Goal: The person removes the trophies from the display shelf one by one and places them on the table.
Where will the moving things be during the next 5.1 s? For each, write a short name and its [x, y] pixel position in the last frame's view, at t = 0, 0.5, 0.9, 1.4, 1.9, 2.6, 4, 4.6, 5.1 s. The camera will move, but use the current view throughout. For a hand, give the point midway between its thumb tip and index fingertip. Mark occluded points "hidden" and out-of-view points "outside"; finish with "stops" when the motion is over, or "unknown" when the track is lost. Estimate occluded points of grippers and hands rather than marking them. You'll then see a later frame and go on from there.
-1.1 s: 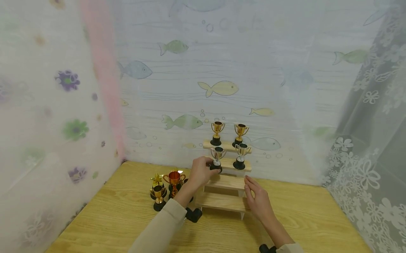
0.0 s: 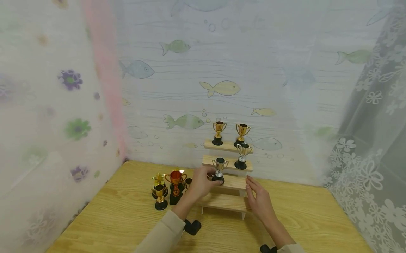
small silver trophy with black base: [219, 171] [221, 176] [222, 179] [225, 184] [229, 189] [234, 199] [243, 220] [243, 228] [245, 233]
left hand: [220, 178] [220, 183] [222, 186] [225, 191] [228, 196] [232, 205] [241, 228] [240, 236] [241, 241]

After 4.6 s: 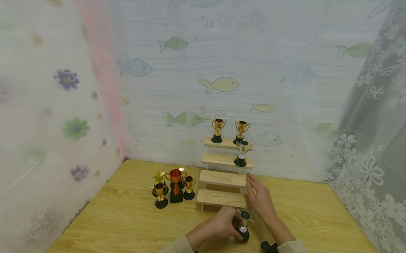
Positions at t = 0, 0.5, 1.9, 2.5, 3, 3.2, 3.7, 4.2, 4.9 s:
left hand: [240, 234] [241, 238] [226, 215] [222, 186] [227, 165] [230, 160] [237, 157] [239, 159] [240, 159]

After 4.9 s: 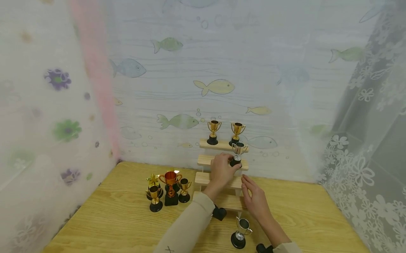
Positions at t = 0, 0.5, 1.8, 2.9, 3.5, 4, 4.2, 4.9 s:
small silver trophy with black base: [237, 155] [237, 156] [232, 163] [226, 178] [224, 185] [224, 192] [223, 195] [223, 202]
left hand: [236, 161] [235, 162] [231, 170] [225, 185] [223, 191] [224, 199] [222, 201] [221, 209]

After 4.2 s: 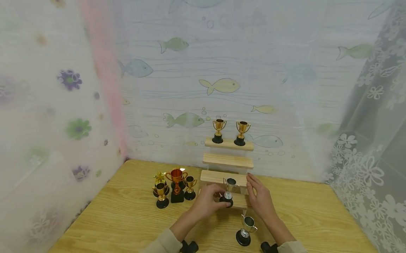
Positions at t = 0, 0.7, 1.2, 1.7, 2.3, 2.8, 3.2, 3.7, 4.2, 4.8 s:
small silver trophy with black base: [228, 193] [228, 200] [226, 205] [226, 215] [226, 224] stops
left hand: [227, 199] [226, 207] [225, 212] [223, 222] [224, 231] [224, 232] [223, 231] [217, 219] [214, 193] [215, 159]

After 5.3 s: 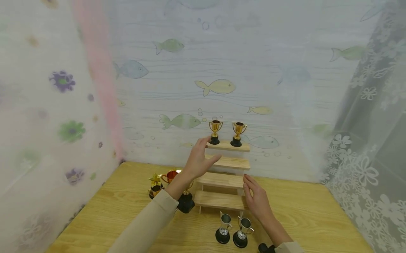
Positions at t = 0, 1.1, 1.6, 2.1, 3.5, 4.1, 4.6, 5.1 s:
small gold trophy with black base: [215, 132] [215, 132] [215, 131] [215, 131] [215, 137] [215, 140] [214, 146] [213, 151]
left hand: [214, 146] [213, 137] [213, 137] [214, 138] [215, 144] [215, 149] [214, 153] [213, 159]

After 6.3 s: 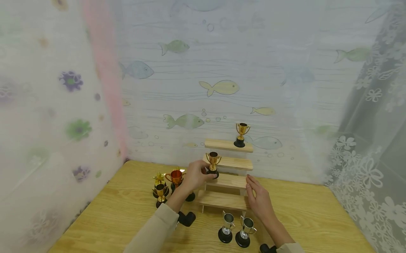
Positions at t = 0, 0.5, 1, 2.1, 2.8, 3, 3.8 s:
small gold trophy with black base: [213, 164] [213, 171] [213, 177] [209, 196] [210, 208] [209, 212] [210, 221]
left hand: [213, 172] [212, 178] [211, 183] [208, 202] [208, 216] [207, 220] [208, 229]

